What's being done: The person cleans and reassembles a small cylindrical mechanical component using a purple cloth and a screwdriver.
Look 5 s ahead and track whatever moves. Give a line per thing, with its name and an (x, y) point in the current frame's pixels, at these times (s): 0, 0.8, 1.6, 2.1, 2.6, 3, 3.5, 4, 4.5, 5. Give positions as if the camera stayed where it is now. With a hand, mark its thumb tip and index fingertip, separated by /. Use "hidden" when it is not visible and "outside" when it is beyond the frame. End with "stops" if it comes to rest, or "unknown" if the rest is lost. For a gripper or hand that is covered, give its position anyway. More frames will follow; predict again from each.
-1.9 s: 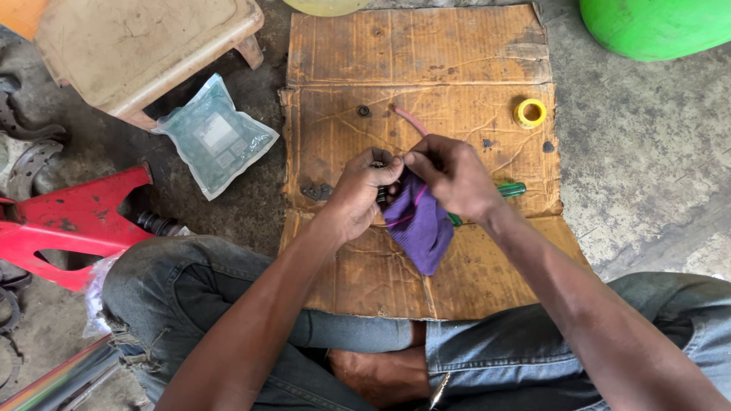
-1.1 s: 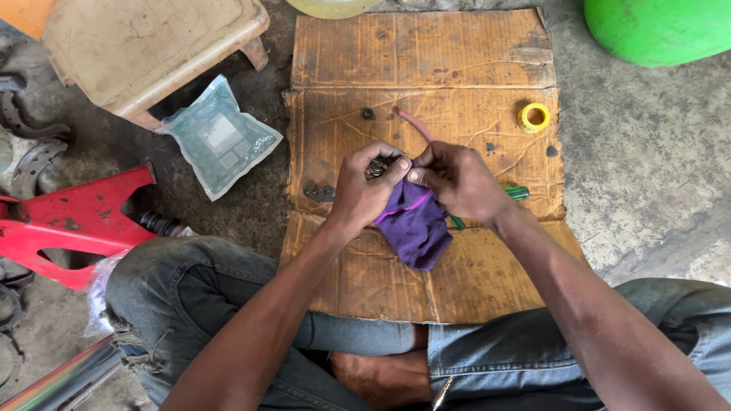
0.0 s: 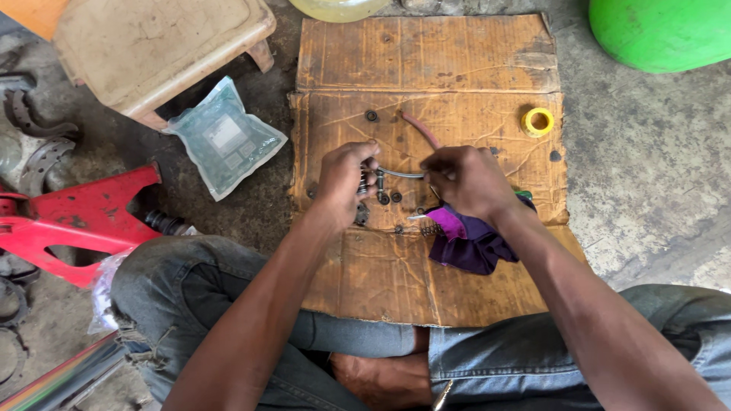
small metal piston: (364, 177) (372, 179) (373, 183) (374, 185) (376, 179) (380, 180) (380, 181) (380, 180) (387, 181) (389, 183)
large green screwdriver: (474, 207) (447, 213) (458, 239) (449, 233) (454, 237) (441, 238) stops
right hand: (428, 179)/(422, 171) (459, 214)/(450, 204) (447, 230)/(440, 221) (441, 221)/(441, 218) (441, 216)/(449, 215) (426, 249)/(426, 225) (409, 235)/(412, 230) (412, 241)/(423, 231) (401, 196)/(397, 181) (406, 191)/(395, 177)

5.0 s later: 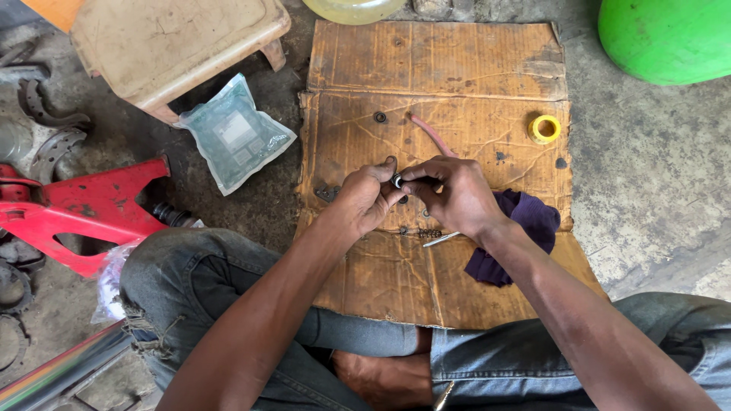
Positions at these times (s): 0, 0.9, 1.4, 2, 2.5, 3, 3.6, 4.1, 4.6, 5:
small metal piston: (397, 182) (400, 185) (420, 173) (438, 151) (439, 155) (443, 169) (429, 180) (429, 174) (432, 176) (443, 165)
black coil spring: hidden hidden hidden hidden (399, 169) (416, 176) (415, 184) (422, 163) (427, 160) hidden
left hand: (392, 162)/(399, 165) (390, 180)/(412, 181) (394, 175)/(402, 166) (400, 170)/(401, 164) (407, 169)/(407, 168) (407, 164)/(406, 163) (404, 168)/(399, 166) (405, 170)/(402, 167) (408, 172)/(403, 168) (403, 164)/(399, 163)
right hand: (415, 189)/(404, 175) (408, 196)/(402, 177) (419, 185)/(419, 166) (439, 162)/(438, 147) (439, 165)/(440, 146) (440, 179)/(436, 158) (423, 195)/(417, 170) (425, 186)/(424, 166) (430, 185)/(424, 174) (442, 171)/(436, 161)

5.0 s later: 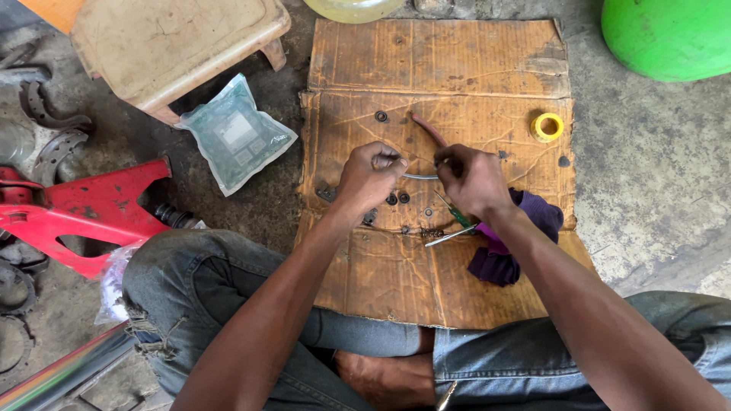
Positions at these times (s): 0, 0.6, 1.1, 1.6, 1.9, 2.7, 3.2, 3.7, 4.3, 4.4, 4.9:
small metal piston: (445, 163) (436, 165) (437, 164) (448, 176) (436, 199) (416, 185) (414, 177) (404, 165) (403, 160) stops
small green screwdriver: (457, 213) (457, 213) (457, 213) (457, 213) (457, 213) (457, 213) (457, 213) (452, 213) (447, 169) stops
black rubber seal: (404, 198) (404, 198) (404, 198) (404, 198) (404, 198) (409, 185) (412, 177) (405, 165) (405, 160) stops
left hand: (405, 162)/(401, 162) (404, 164)/(401, 162) (404, 165)/(401, 162) (402, 168)/(397, 166) (394, 178)/(389, 170) (372, 197)/(389, 190) (408, 175)/(408, 175) (398, 159)/(403, 161) (398, 166)/(409, 148) (397, 163)/(406, 148) (395, 158)/(407, 154)
right hand: (444, 169)/(438, 160) (443, 167)/(437, 158) (444, 168)/(436, 156) (445, 189)/(439, 169) (430, 203)/(422, 198) (419, 180)/(417, 184) (418, 183)/(425, 169) (455, 225)/(460, 213) (437, 174)/(426, 167) (440, 174)/(428, 165) (438, 171)/(425, 157)

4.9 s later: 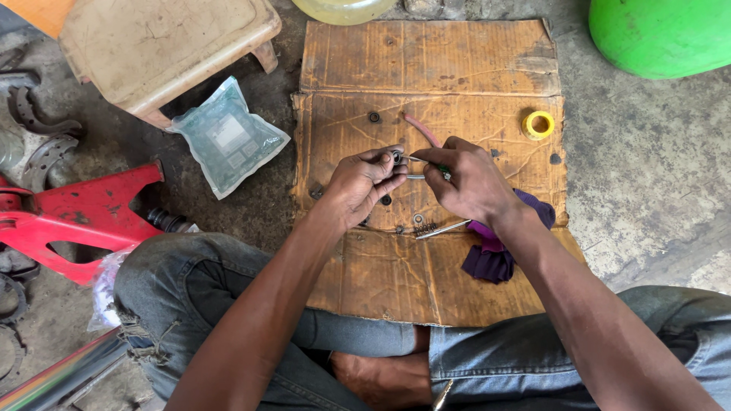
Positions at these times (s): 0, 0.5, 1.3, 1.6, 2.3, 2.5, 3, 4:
purple cloth: (501, 241) (501, 241) (501, 241) (501, 241) (501, 241) (499, 247) (473, 221) (477, 221)
small metal piston: (395, 158) (400, 158) (399, 155) (400, 155) (394, 154) (395, 156) (408, 179) (402, 178)
small green screwdriver: (437, 167) (443, 162) (443, 164) (443, 164) (460, 162) (469, 199) (457, 158) (437, 173)
left hand: (390, 158)/(402, 154) (394, 156)/(405, 159) (396, 156)/(403, 157) (395, 155)/(403, 157) (388, 151)/(396, 154) (389, 150)/(397, 156) (411, 165)/(417, 175) (409, 171)/(412, 185)
right hand: (432, 170)/(419, 157) (435, 164)/(424, 148) (429, 162)/(425, 153) (428, 159)/(424, 153) (452, 183)/(456, 179) (470, 237)/(475, 222) (438, 180)/(435, 175) (421, 178)/(422, 178)

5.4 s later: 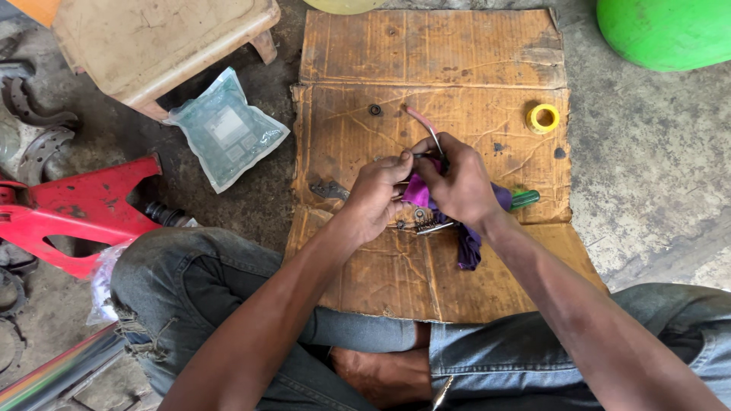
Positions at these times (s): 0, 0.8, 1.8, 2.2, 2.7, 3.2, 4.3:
small metal piston: (409, 163) (398, 151) (406, 165) (404, 166) (406, 164) (400, 172) (394, 173)
small green screwdriver: (442, 159) (447, 159) (442, 155) (449, 152) (447, 155) (428, 171) (429, 174)
left hand: (408, 154)/(419, 164) (392, 152)/(405, 149) (410, 161)/(415, 165) (416, 170)/(414, 162) (408, 169)/(412, 161) (403, 172)/(403, 176) (391, 170)/(399, 168)
right hand: (417, 161)/(415, 154) (423, 169)/(420, 155) (424, 172)/(421, 159) (427, 171)/(421, 149) (422, 166)/(419, 153) (418, 185)/(417, 168) (403, 195)/(409, 186)

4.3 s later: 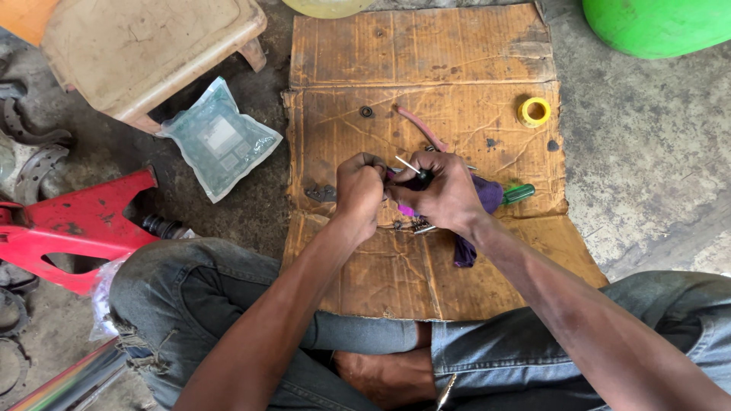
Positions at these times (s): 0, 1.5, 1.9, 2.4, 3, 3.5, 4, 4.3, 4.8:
purple cloth: (466, 215) (458, 214) (441, 216) stops
small metal piston: (385, 174) (395, 160) (394, 157) (398, 159) stops
small green screwdriver: (419, 174) (443, 161) (444, 160) (437, 157) (436, 161) (434, 161) stops
left hand: (381, 171)/(389, 168) (395, 169)/(398, 156) (393, 159)/(395, 151) (397, 161)/(398, 155) (401, 166)/(402, 156) (398, 164)/(399, 156) (399, 165)/(400, 157) (400, 168)/(402, 160) (397, 166)/(403, 151)
right hand: (393, 195)/(399, 185) (430, 180)/(425, 172) (426, 168)/(424, 165) (422, 162)/(420, 159) (418, 159)/(418, 167) stops

